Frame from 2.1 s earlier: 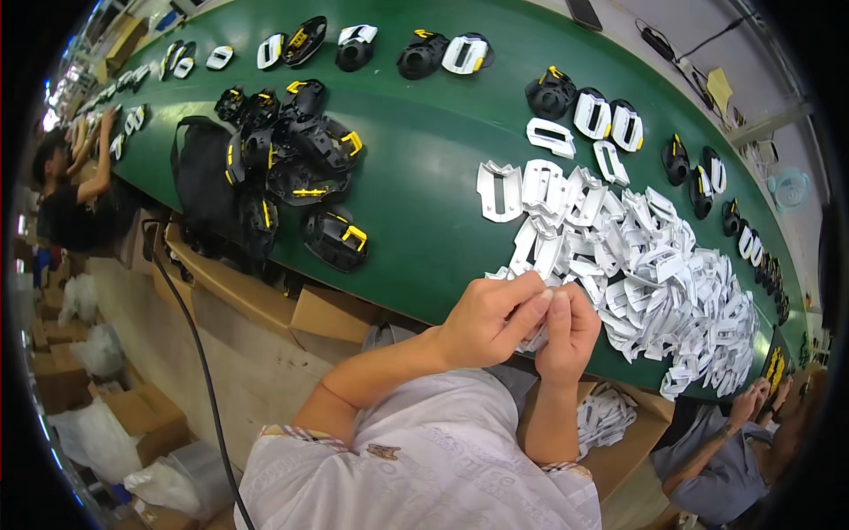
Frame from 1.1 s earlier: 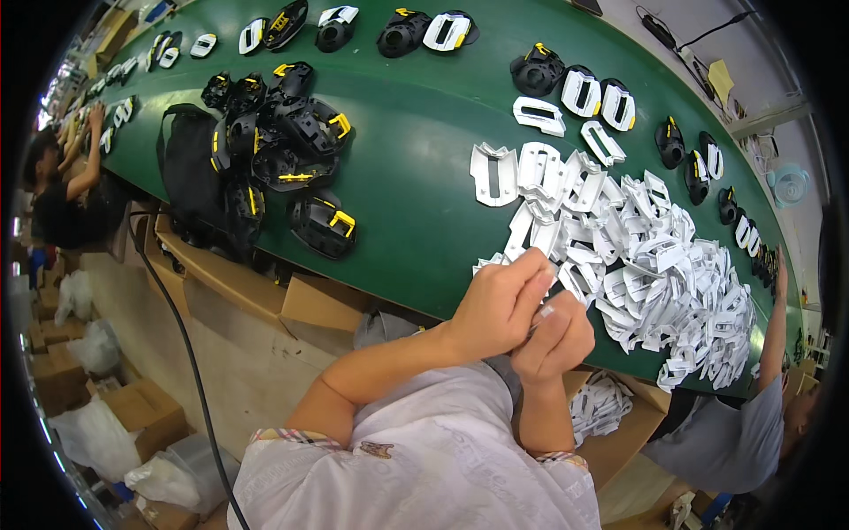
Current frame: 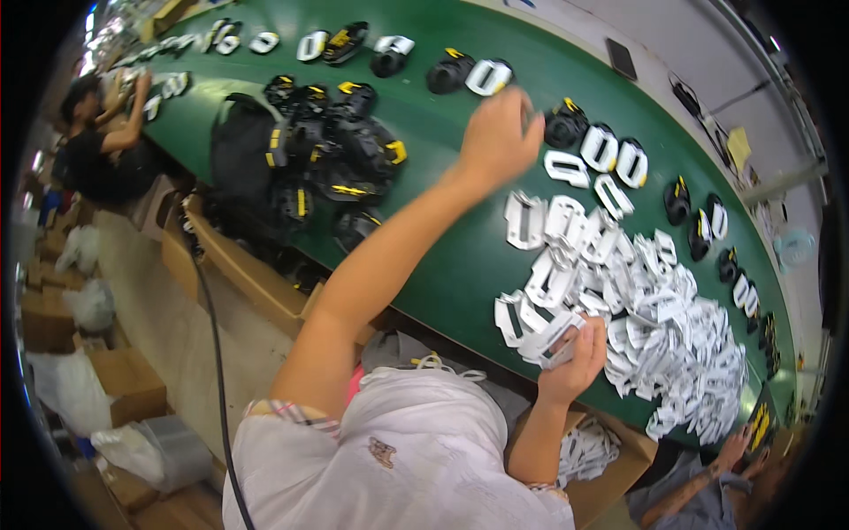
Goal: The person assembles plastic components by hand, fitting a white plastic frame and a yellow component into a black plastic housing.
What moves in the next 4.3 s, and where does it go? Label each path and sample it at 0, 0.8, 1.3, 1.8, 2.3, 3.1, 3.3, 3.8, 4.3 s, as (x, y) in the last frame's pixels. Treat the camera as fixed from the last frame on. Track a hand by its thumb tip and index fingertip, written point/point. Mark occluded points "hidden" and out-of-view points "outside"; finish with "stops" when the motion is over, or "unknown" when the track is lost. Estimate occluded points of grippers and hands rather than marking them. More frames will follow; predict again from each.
white slotted plastic frame: (553, 339) (617, 317) (600, 298) (591, 332) (594, 373) (602, 309) (599, 310) (598, 311) (588, 321)
black housing with yellow clip: (450, 72) (578, 175) (580, 300) (569, 322) (570, 362) (574, 334) (572, 335) (573, 342) (574, 350)
left hand: (543, 121)/(526, 115) (582, 169)/(567, 168) (588, 297)/(589, 284) (579, 336)/(578, 309) (573, 381)/(574, 351) (573, 311)/(570, 288) (565, 294)/(568, 293) (559, 307)/(568, 290) (554, 324)/(557, 299)
right hand: (593, 328)/(575, 330) (634, 326)/(626, 314) (603, 301)/(627, 277) (584, 339)/(594, 316) (575, 386)/(589, 364) (585, 365)/(589, 329) (582, 349)/(576, 325) (579, 358)/(572, 332) (563, 356)/(571, 335)

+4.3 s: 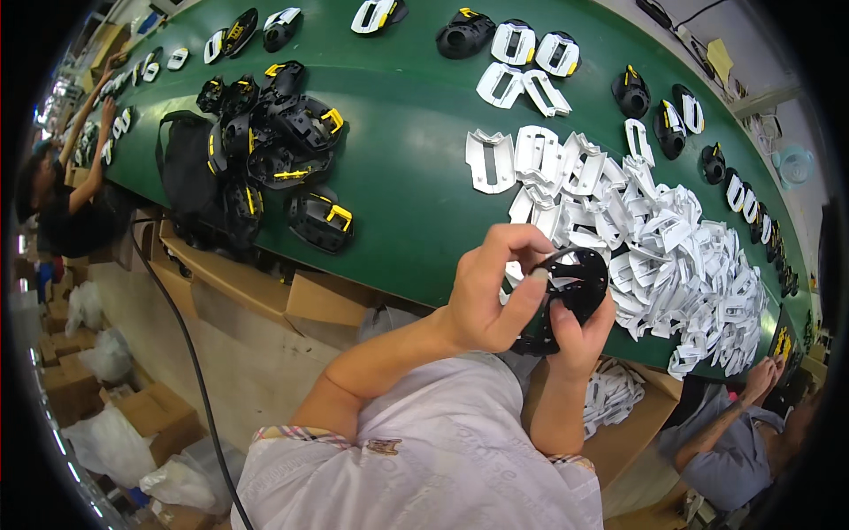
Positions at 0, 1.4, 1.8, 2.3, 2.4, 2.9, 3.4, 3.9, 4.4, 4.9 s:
white slotted plastic frame: (564, 261) (330, 8) stops
black housing with yellow clip: (560, 298) (342, 19) stops
black housing with yellow clip: (466, 33) (466, 33) (447, 22) (447, 25) (437, 24) (532, 130) (428, 190) (437, 208) stops
white slotted plastic frame: (500, 85) (500, 85) (487, 68) (484, 192) stops
white slotted plastic frame: (545, 93) (517, 78) (507, 71) (521, 142) (531, 138) stops
white slotted plastic frame: (638, 142) (638, 142) (638, 142) (638, 142) (638, 142) (637, 164) (557, 309) (542, 296) (571, 297) (581, 327)
left hand: (534, 269)/(536, 237) (395, 46)/(385, 19) (461, 33)/(426, 16) (467, 40)/(429, 20) (458, 37)/(419, 17) (551, 165)/(513, 114) (459, 204)/(406, 164) (539, 255)/(542, 254) (566, 271)/(560, 276) (577, 281)/(574, 284)
right hand: (559, 302)/(566, 276) (505, 86)/(532, 66) (495, 90)/(518, 62) (522, 129)/(523, 111) (555, 109)/(561, 97) (620, 119)/(621, 109) (594, 243)/(580, 231) (567, 252)/(561, 250) (579, 275)/(570, 289) (608, 285)/(581, 301)

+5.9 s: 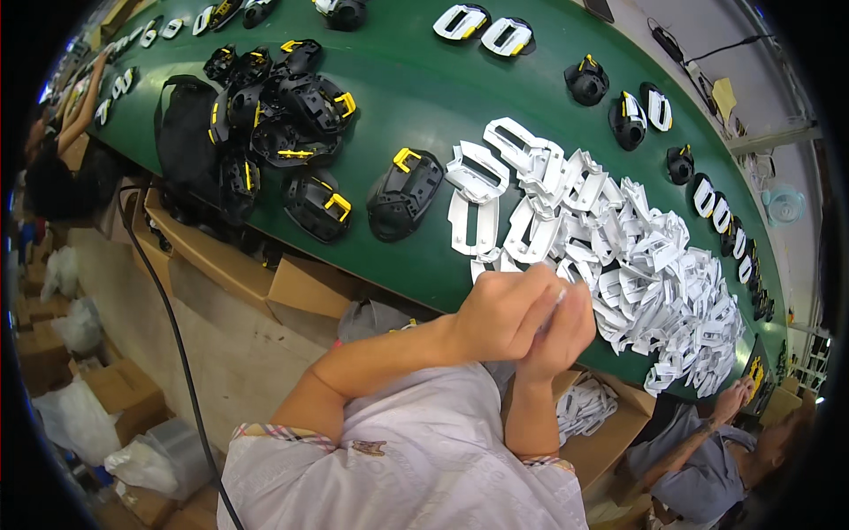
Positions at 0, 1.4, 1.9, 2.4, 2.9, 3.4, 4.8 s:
white slotted plastic frame: (550, 313) hidden outside (690, 517) (602, 320) (580, 310) (605, 261)
black housing with yellow clip: (586, 81) (568, 64) (631, 78) (687, 253) (555, 301) (562, 294) (577, 295)
left hand: (557, 294)/(557, 294) (587, 87)/(551, 45) (638, 108)/(605, 53) (706, 305)/(684, 208) (552, 268)/(567, 261) (557, 273)/(564, 262) (559, 274)/(558, 273)
right hand: (575, 292)/(554, 303) (688, 402)/(667, 398) (658, 318)/(653, 322) (633, 283)/(641, 276) (609, 306)/(622, 274) (591, 295)/(608, 266) (553, 351)/(548, 340)

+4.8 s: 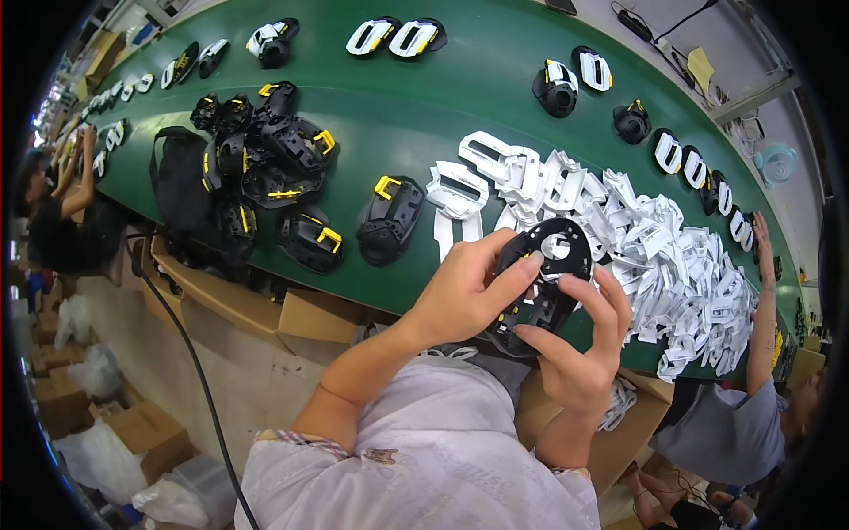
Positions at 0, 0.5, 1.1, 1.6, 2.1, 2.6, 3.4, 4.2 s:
white slotted plastic frame: (458, 189) (458, 189) (458, 189) (458, 189) (458, 189) (458, 189) (515, 292) (538, 340)
white slotted plastic frame: (556, 248) (557, 254) (553, 273) (549, 282) (484, 130) (445, 64) (389, 52) (389, 52)
black housing with yellow clip: (539, 285) (543, 295) (545, 311) (544, 319) (493, 133) (449, 82) (391, 70) (391, 70)
left hand: (537, 266)/(542, 265) (539, 272)/(528, 284) (529, 298)/(510, 298) (524, 308)/(507, 299) (479, 123)/(463, 114) (427, 87)/(444, 57) (529, 303)/(506, 284) (548, 310)/(542, 317)
right hand: (544, 343)/(535, 332) (558, 315)/(546, 288) (549, 326)/(552, 285) (543, 319)/(548, 285) (529, 317)/(533, 279) (520, 340)/(522, 312) (543, 282)/(534, 282) (563, 306)/(549, 324)

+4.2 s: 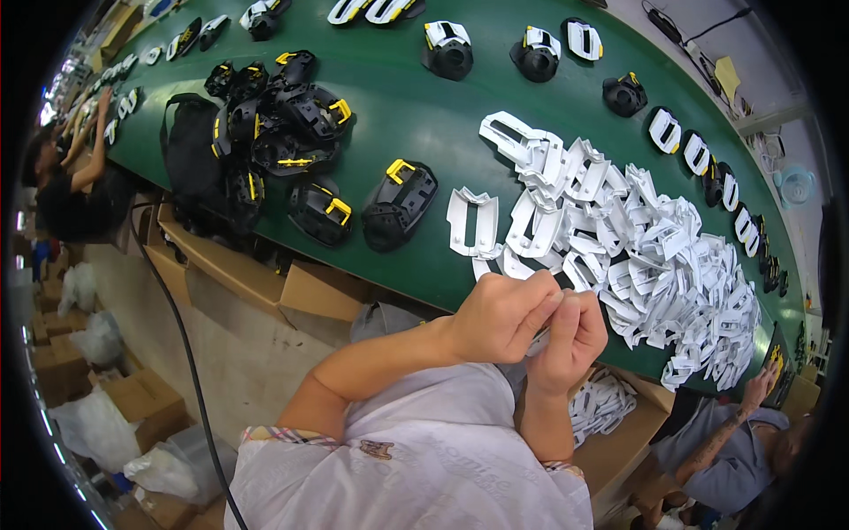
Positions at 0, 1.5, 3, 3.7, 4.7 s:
white slotted plastic frame: (545, 331) (556, 307) (565, 339) (622, 274) (606, 283)
black housing with yellow clip: (624, 94) (624, 94) (601, 74) (594, 260) (595, 274)
left hand: (557, 301)/(549, 308) (562, 278)/(555, 286) (617, 94)/(580, 61) (586, 234)/(578, 237) (592, 273)/(594, 232)
right hand: (572, 298)/(555, 316) (589, 292)/(565, 304) (585, 329)/(581, 321) (644, 280)/(663, 254) (601, 295)/(615, 280)

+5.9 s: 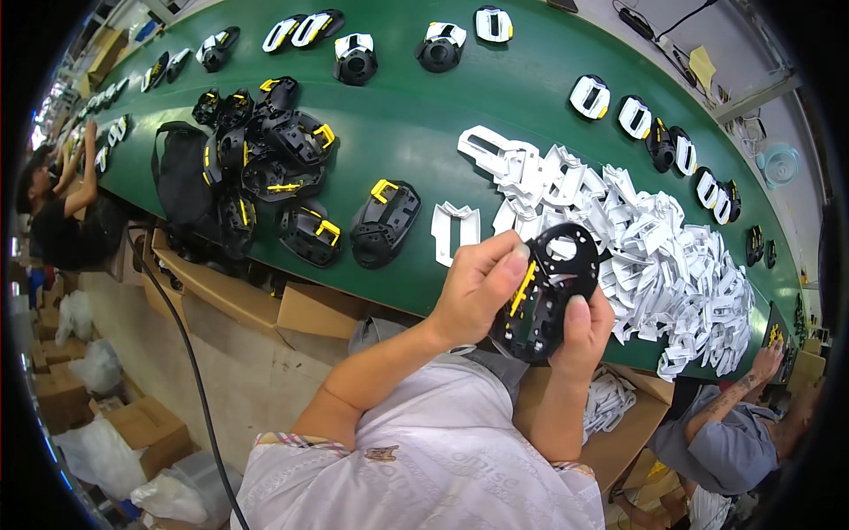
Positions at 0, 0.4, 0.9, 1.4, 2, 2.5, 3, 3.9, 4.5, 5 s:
white slotted plastic frame: (562, 248) (573, 264) hidden hidden (485, 42) stops
white slotted plastic frame: (486, 148) (486, 148) (486, 148) (486, 148) (498, 152) (518, 258) (550, 273) (551, 304) (551, 309) (549, 317)
black housing with yellow clip: (547, 291) (561, 307) (549, 325) (527, 110) (479, 57) stops
left hand: (524, 253)/(521, 281) (545, 293)/(530, 284) (526, 309)/(514, 305) (515, 86)/(520, 71) (485, 165)/(497, 128) (484, 264)/(524, 228) (531, 277)/(538, 265) (543, 285)/(537, 298) (548, 292)/(543, 299) (546, 294)/(545, 304)
right hand: (582, 295)/(566, 265) (565, 321)/(571, 270) (552, 327)/(561, 284) (560, 299)/(577, 257) (562, 306)/(569, 277) (563, 282)/(564, 257) (556, 295)/(551, 282) (554, 308)/(548, 320) (570, 296)/(554, 317) (575, 298)/(554, 318)

